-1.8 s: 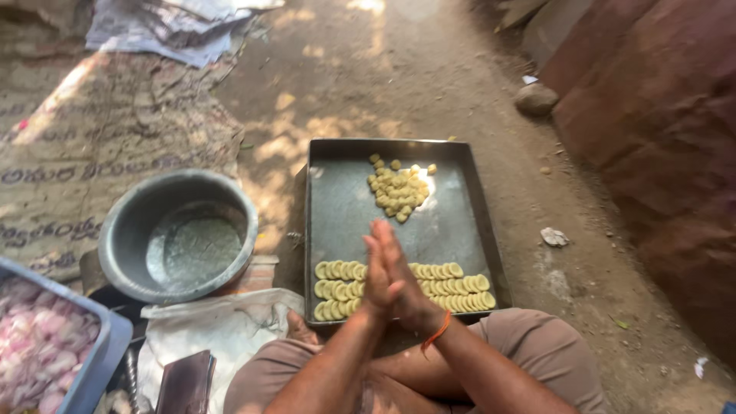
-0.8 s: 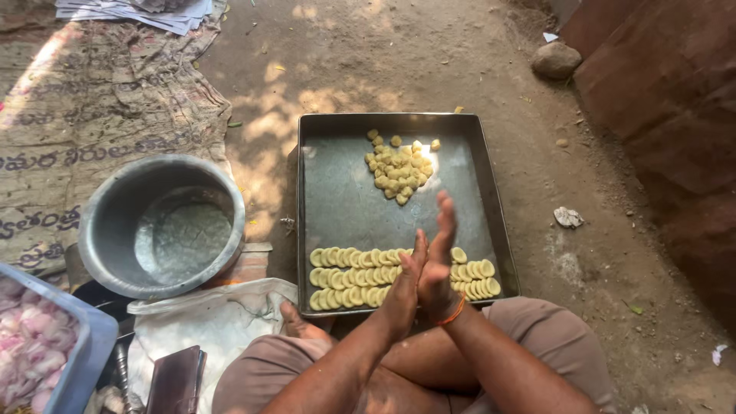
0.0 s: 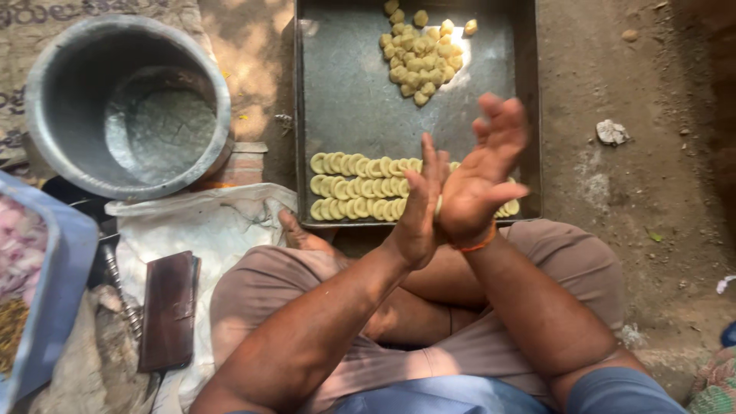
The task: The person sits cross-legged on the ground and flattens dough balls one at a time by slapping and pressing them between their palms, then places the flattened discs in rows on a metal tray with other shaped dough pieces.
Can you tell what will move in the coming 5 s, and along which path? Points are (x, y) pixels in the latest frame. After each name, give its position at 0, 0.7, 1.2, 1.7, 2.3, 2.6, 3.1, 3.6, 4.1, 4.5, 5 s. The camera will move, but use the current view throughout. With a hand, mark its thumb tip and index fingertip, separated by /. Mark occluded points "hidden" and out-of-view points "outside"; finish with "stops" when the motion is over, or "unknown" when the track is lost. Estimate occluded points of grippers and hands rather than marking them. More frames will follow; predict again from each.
yellow dough piece: hidden (404, 174) (414, 197) (422, 248) (426, 229) (398, 205) (493, 159) hidden hidden hidden (497, 166)
yellow dough piece: hidden hidden hidden hidden hidden hidden hidden hidden (430, 84) (444, 161) hidden
left hand: (400, 170)/(429, 137) (363, 125)/(420, 109) (394, 124)/(446, 141) (405, 167)/(451, 147) (405, 142)/(503, 155) (359, 117)/(398, 101) (404, 123)/(434, 125) (387, 120)/(383, 101) (401, 112)/(393, 98) (434, 138)/(444, 123) (446, 154)/(446, 121)
right hand: (513, 195)/(503, 104) (437, 153)/(433, 128) (431, 170)/(427, 160) (470, 334)/(427, 215) (507, 154)/(482, 143) (397, 203)/(415, 191) (493, 161)/(490, 155) (469, 130)/(470, 117) (429, 77)/(434, 78) (457, 151)/(456, 125) (461, 128)/(446, 94)

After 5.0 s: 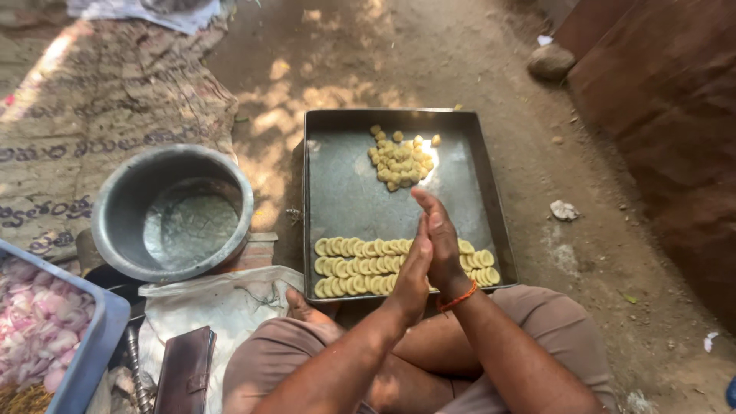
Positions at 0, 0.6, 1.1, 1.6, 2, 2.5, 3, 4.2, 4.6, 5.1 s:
yellow dough piece: hidden hidden hidden hidden hidden hidden (388, 248) (415, 316) (387, 277) (472, 243)
left hand: (423, 238)/(421, 214) (392, 250)/(414, 212) (387, 242)/(419, 211) (405, 255)/(394, 215) (386, 246)/(411, 220) (387, 246)/(423, 231) (347, 218)/(387, 201) (415, 256)/(464, 261) (379, 218)/(392, 201) (405, 228)/(409, 226)
right hand: (431, 217)/(418, 194) (425, 295)/(411, 213) (458, 285)/(428, 211) (468, 267)/(427, 201) (475, 278)/(429, 210) (479, 263)/(430, 217) (394, 246)/(394, 235) (464, 312)/(413, 277) (382, 281)/(391, 264) (471, 241)/(467, 239)

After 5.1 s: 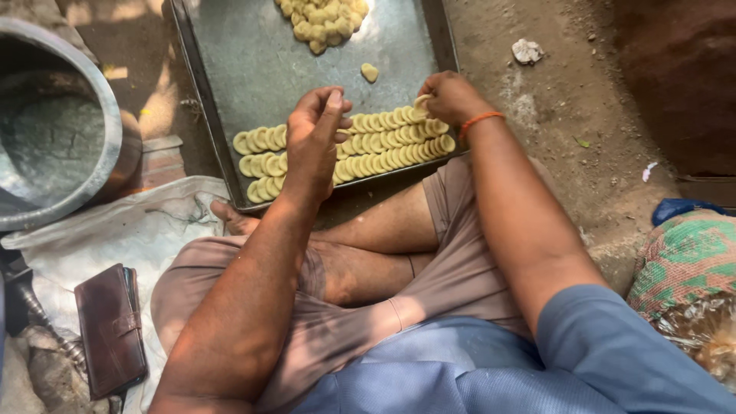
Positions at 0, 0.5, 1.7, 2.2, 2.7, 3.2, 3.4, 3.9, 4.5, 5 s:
yellow dough piece: (369, 72) (369, 72) (369, 72) (369, 72) (342, 60) hidden hidden hidden hidden (335, 140)
left hand: (336, 95)/(343, 92) (348, 132)/(331, 115) (338, 128)/(344, 127) (241, 95)/(270, 86) (296, 83)/(302, 74) (332, 140)/(369, 107) (320, 147)/(350, 102) (328, 126)/(370, 86) (326, 128)/(386, 94) (254, 110)/(308, 61)
right hand: (422, 102)/(418, 100) (424, 87)/(432, 74) (425, 71)/(443, 58) (389, 84)/(398, 53) (339, 94)/(337, 66) (336, 152)/(336, 86) (352, 179)/(314, 84) (377, 165)/(373, 54) (418, 198)/(370, 77) (346, 148)/(344, 125)

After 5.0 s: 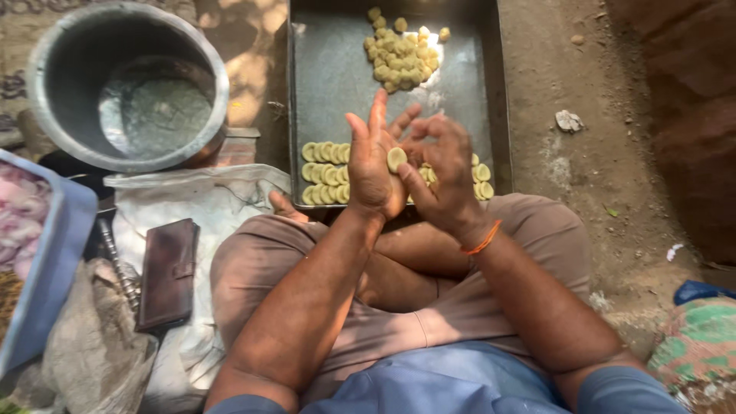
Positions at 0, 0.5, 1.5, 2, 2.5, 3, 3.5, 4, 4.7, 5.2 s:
yellow dough piece: (397, 159) (406, 182) (419, 230) (412, 199) (475, 156) hidden hidden hidden (478, 160) (478, 160)
left hand: (341, 120)/(387, 94) (370, 112)/(425, 123) (405, 161)/(472, 152) (389, 133)/(397, 117) (406, 135)/(415, 132) (448, 154)/(451, 153) (431, 143)/(428, 141) (404, 129)/(405, 120) (430, 160)/(439, 123) (392, 166)/(422, 118)
right hand: (406, 166)/(409, 147) (403, 187)/(402, 173) (469, 247)/(425, 174) (416, 200)/(421, 184) (475, 152)/(473, 148) (440, 126)/(445, 109) (419, 77)/(419, 70) (429, 138)/(432, 129) (438, 144)/(429, 107) (433, 213)/(425, 109)

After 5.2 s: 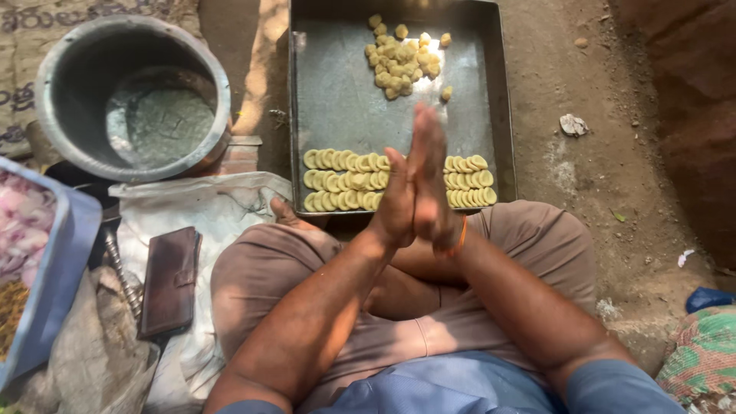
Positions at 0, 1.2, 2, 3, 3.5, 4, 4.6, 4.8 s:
yellow dough piece: hidden (427, 209) (419, 204) (419, 217) (354, 128) (307, 138) stops
left hand: (392, 172)/(422, 124) (404, 159)/(452, 146) (415, 134)/(449, 156) (402, 153)/(469, 150) (426, 114)/(405, 105) (452, 123)/(437, 120) (382, 127)/(371, 123) (388, 121)/(371, 114)
right hand: (433, 220)/(424, 115) (522, 182)/(484, 111) (448, 163)/(430, 151) (458, 161)/(445, 152) (405, 107)/(384, 117) (387, 126)/(394, 123) (350, 202)/(347, 179) (358, 175)/(355, 168)

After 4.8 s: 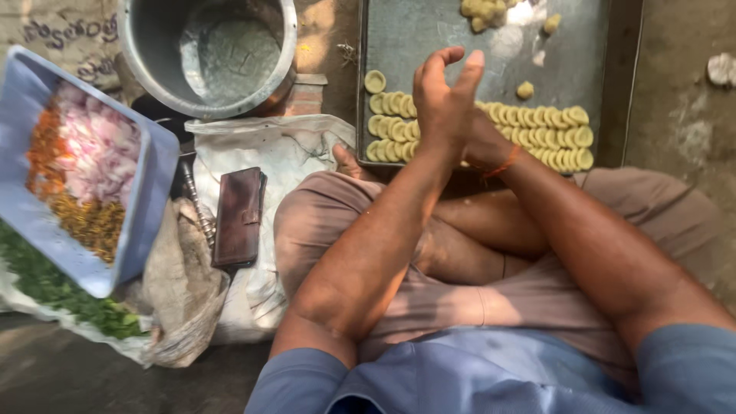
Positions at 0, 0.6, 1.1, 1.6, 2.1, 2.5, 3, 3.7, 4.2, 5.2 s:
yellow dough piece: hidden hidden hidden hidden hidden (526, 152) (507, 134) (541, 191) (523, 156) (401, 75)
left hand: (475, 59)/(453, 50) (524, 87)/(539, 63) (487, 84)/(517, 48) (499, 87)/(551, 59) (498, 94)/(560, 69) (480, 90)/(595, 95) (468, 44)/(547, 62) (512, 91)/(605, 90) (488, 69)/(605, 74) (559, 63)/(522, 52)
right hand: (429, 125)/(426, 115) (525, 65)/(499, 43) (523, 121)/outside (511, 127)/(551, 2) (534, 199)/(545, 49) (680, 145)/(612, 17) (500, 146)/(497, 116) (607, 260)/(508, 150) (620, 75)/(565, 70) (421, 48)/(425, 33)

